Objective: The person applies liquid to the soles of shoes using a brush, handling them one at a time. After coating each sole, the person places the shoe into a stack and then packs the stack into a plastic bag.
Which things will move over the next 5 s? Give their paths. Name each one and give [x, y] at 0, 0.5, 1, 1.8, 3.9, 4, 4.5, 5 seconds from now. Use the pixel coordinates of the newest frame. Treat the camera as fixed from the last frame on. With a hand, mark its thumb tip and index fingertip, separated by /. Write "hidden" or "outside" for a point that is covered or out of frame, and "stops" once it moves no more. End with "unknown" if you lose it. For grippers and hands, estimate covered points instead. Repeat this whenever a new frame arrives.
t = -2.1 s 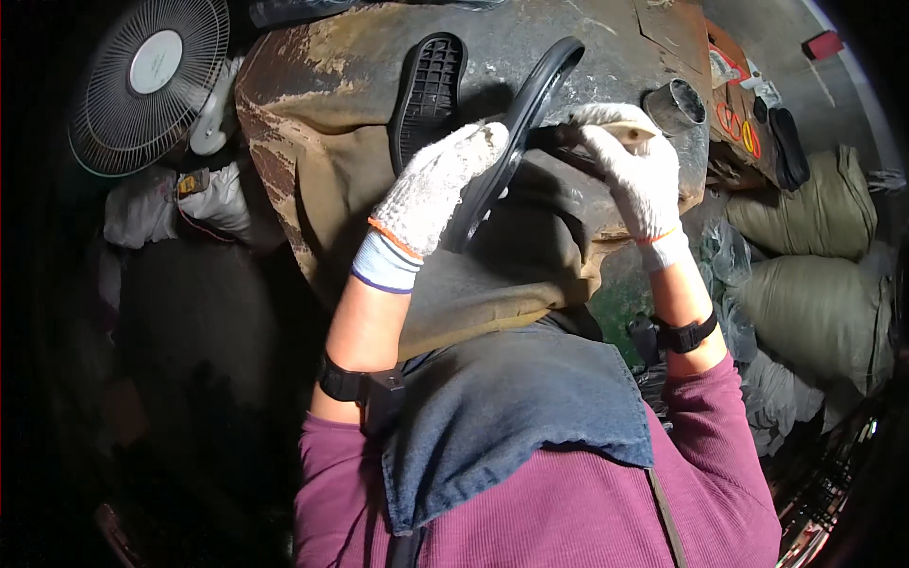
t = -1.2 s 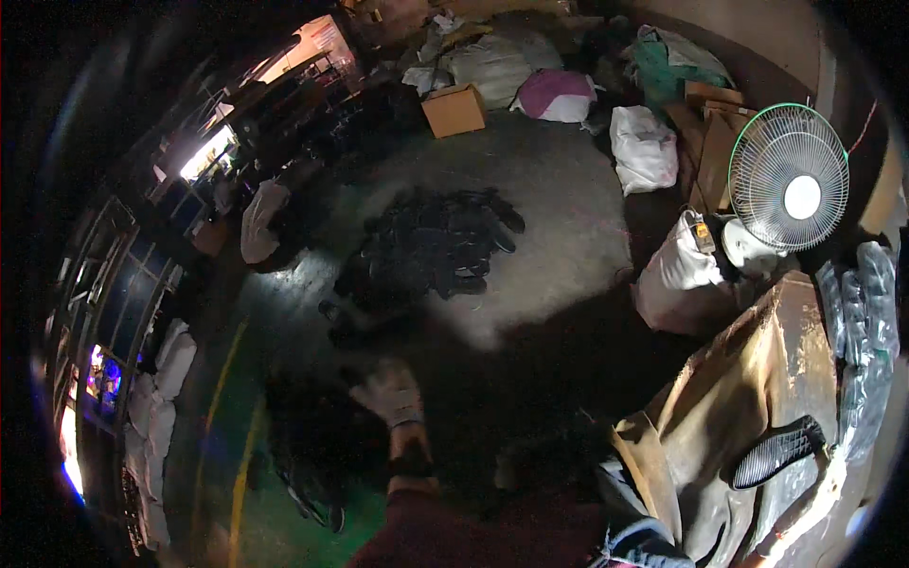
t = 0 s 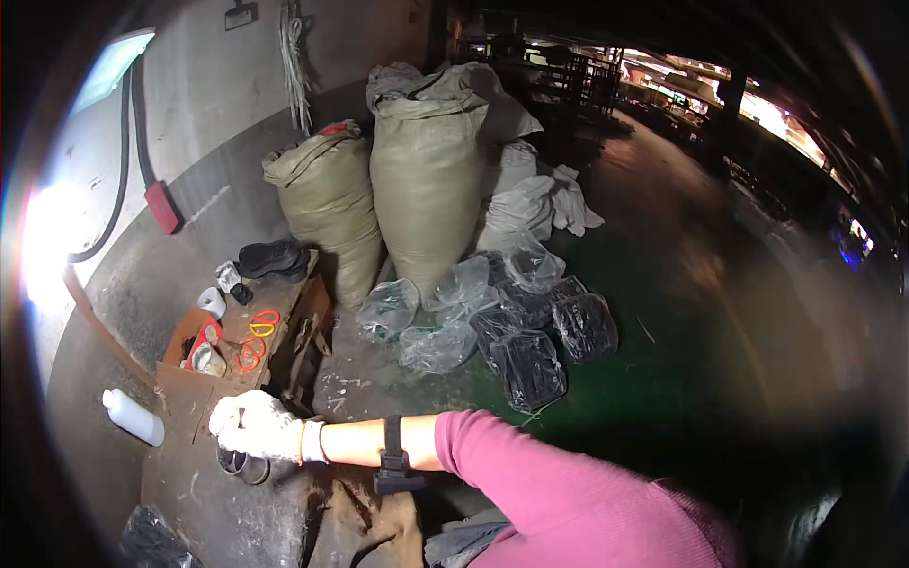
small wooden-handled brush: [232, 426] [204, 412] [237, 443] [213, 487] [238, 530] [246, 526] [255, 563] outside
right hand: [225, 430]/[226, 430] [215, 406]/[214, 403] [237, 441]/[241, 441] [215, 476]/[207, 476] [245, 539]/[233, 536] [251, 530]/[240, 526] outside/[257, 567] outside

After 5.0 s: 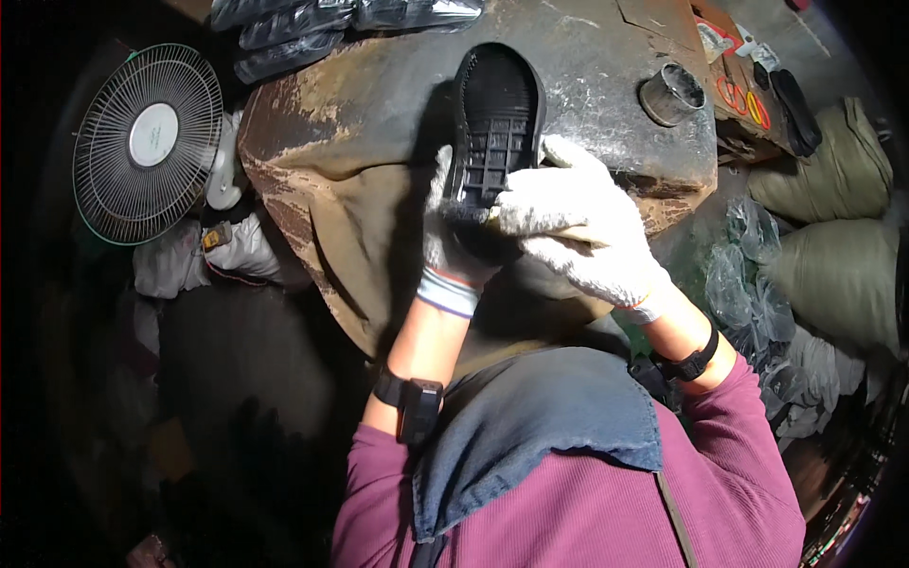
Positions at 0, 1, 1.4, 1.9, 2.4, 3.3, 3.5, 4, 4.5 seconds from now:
black rubber shoe sole: [493, 149] [489, 166] [339, 343] hidden hidden hidden hidden hidden hidden
small wooden-handled brush: [497, 217] [544, 109] [470, 46] [345, 70] [705, 41] [705, 95] stops
left hand: [445, 158]/[509, 136] [465, 175]/[487, 175] [309, 364]/[357, 324] outside [270, 260]/[287, 221] [434, 36]/[458, 50] [547, 67]/[546, 76] [588, 90]/[580, 92] [577, 90]/[568, 88]
right hand: [523, 247]/[505, 225] [531, 111]/[533, 97] [470, 41]/[456, 31] [369, 63]/[345, 53] [711, 54]/[710, 31] [528, 120]/[537, 108] [527, 113]/[543, 105] stops

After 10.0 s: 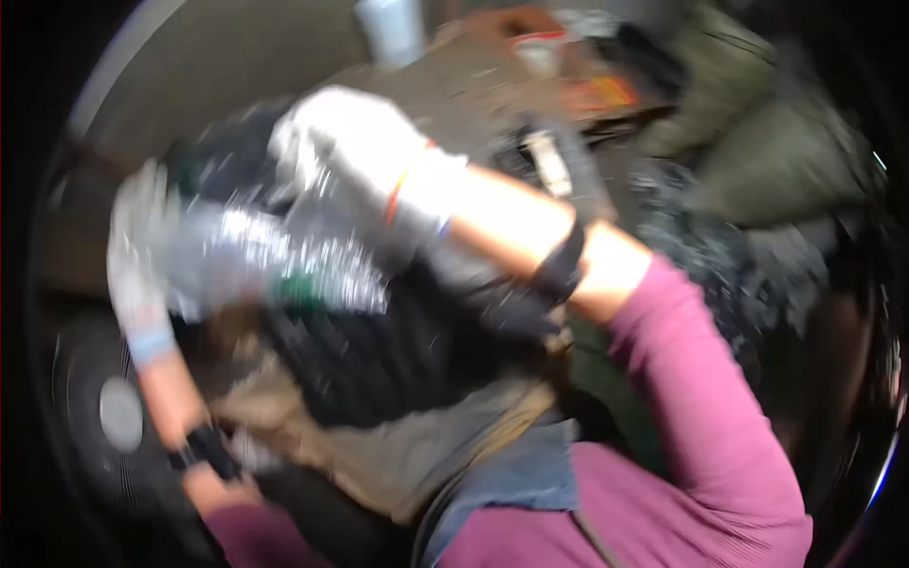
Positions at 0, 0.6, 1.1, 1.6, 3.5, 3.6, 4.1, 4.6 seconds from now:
small wooden-handled brush: [545, 159] [545, 159] [545, 159] [553, 160] [471, 176] [473, 177] [428, 359] [463, 413]
clear plastic bag: [270, 256] [609, 57] [720, 205] hidden hidden hidden hidden hidden
stack of black shoe soles: [386, 348] [366, 359] [327, 341] stops
black rubber shoe sole: hidden [435, 326] [438, 327] [457, 349] [428, 347] [438, 350] [405, 349] [384, 336]
left hand: [167, 258]/[166, 221] [352, 249]/[355, 232] [459, 288]/[456, 285] [437, 305]/[446, 293] [363, 355]/[434, 321] [371, 356]/[440, 324] [352, 351]/[410, 312] [339, 342]/[374, 304]
right hand: [300, 176]/[300, 174] [679, 55]/[685, 24] [684, 141]/[676, 125] [537, 153]/[538, 150] [485, 170]/[473, 157] [483, 166]/[472, 148] [446, 338]/[432, 316] [479, 396]/[459, 380]

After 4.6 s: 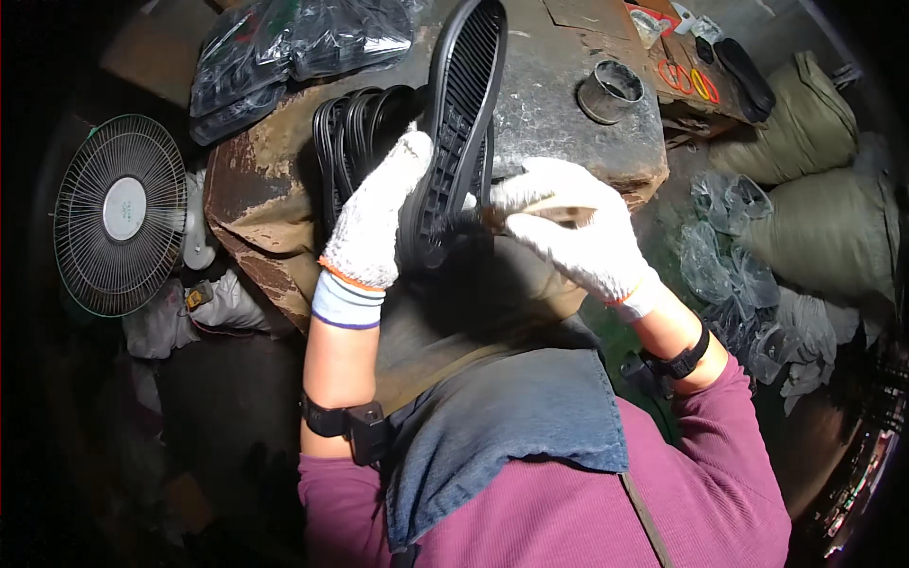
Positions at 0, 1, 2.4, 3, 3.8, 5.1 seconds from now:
small wooden-handled brush: [500, 217] [507, 70] [436, 242] [430, 199] [320, 223] [322, 364]
black rubber shoe sole: [453, 131] [478, 191] [393, 136] [387, 163] [329, 313] [256, 327]
left hand: [401, 138]/[444, 130] [414, 170]/[501, 174] [339, 152]/[430, 121] [382, 180]/[376, 146] [293, 318]/[352, 272] [269, 338]/[270, 313]
right hand: [512, 235]/[500, 208] [502, 88]/[491, 68] [472, 262]/[449, 235] [432, 212]/[419, 195] [329, 233]/[315, 217] [334, 366]/[323, 340]

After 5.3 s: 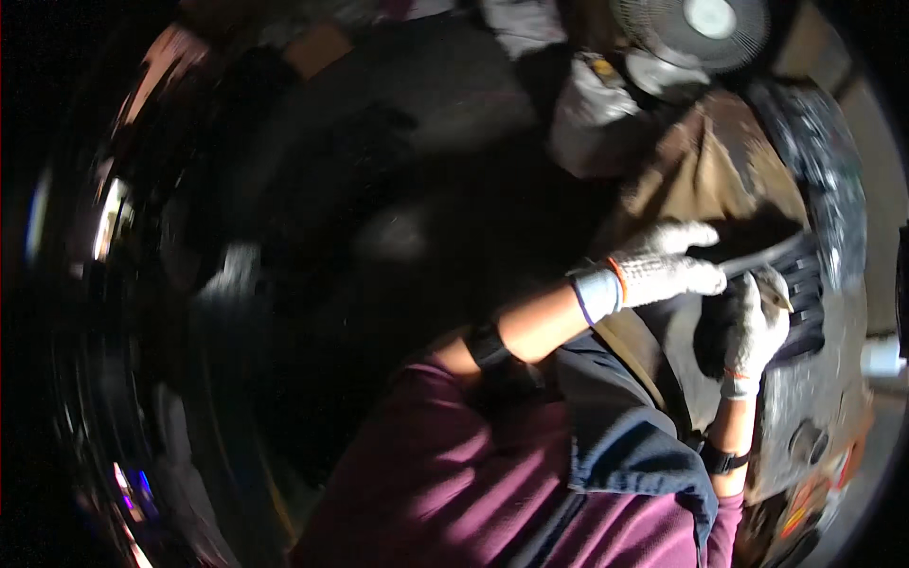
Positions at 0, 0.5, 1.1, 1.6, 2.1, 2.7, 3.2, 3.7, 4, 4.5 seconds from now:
small wooden-handled brush: [766, 284] [712, 173] [858, 314] [823, 478] [809, 444] [801, 482] [848, 386] [795, 363] [774, 386] [837, 416]
black rubber shoe sole: [724, 267] [361, 266] hidden hidden hidden hidden hidden hidden hidden hidden
black rubber shoe sole: [777, 352] [777, 352] [777, 352] [769, 352] [764, 363] [828, 304] [805, 365] [802, 344] [813, 335] [792, 360]
left hand: [710, 278]/[701, 237] [328, 301]/[394, 277] [619, 198]/[638, 193] [726, 355]/[743, 333] [765, 327]/[771, 319] [808, 270]/[818, 316] [798, 317]/[800, 369] [792, 301]/[804, 355] [804, 282]/[808, 333] [786, 308]/[778, 356]
right hand: [746, 278]/[752, 267] [717, 189]/[708, 167] [853, 354]/[855, 333] [819, 489]/[826, 482] [811, 440]/[810, 439] [800, 490]/[804, 482] [848, 403]/[853, 391] [796, 373]/[802, 362] [771, 398]/[783, 387] [833, 415]/[839, 410]

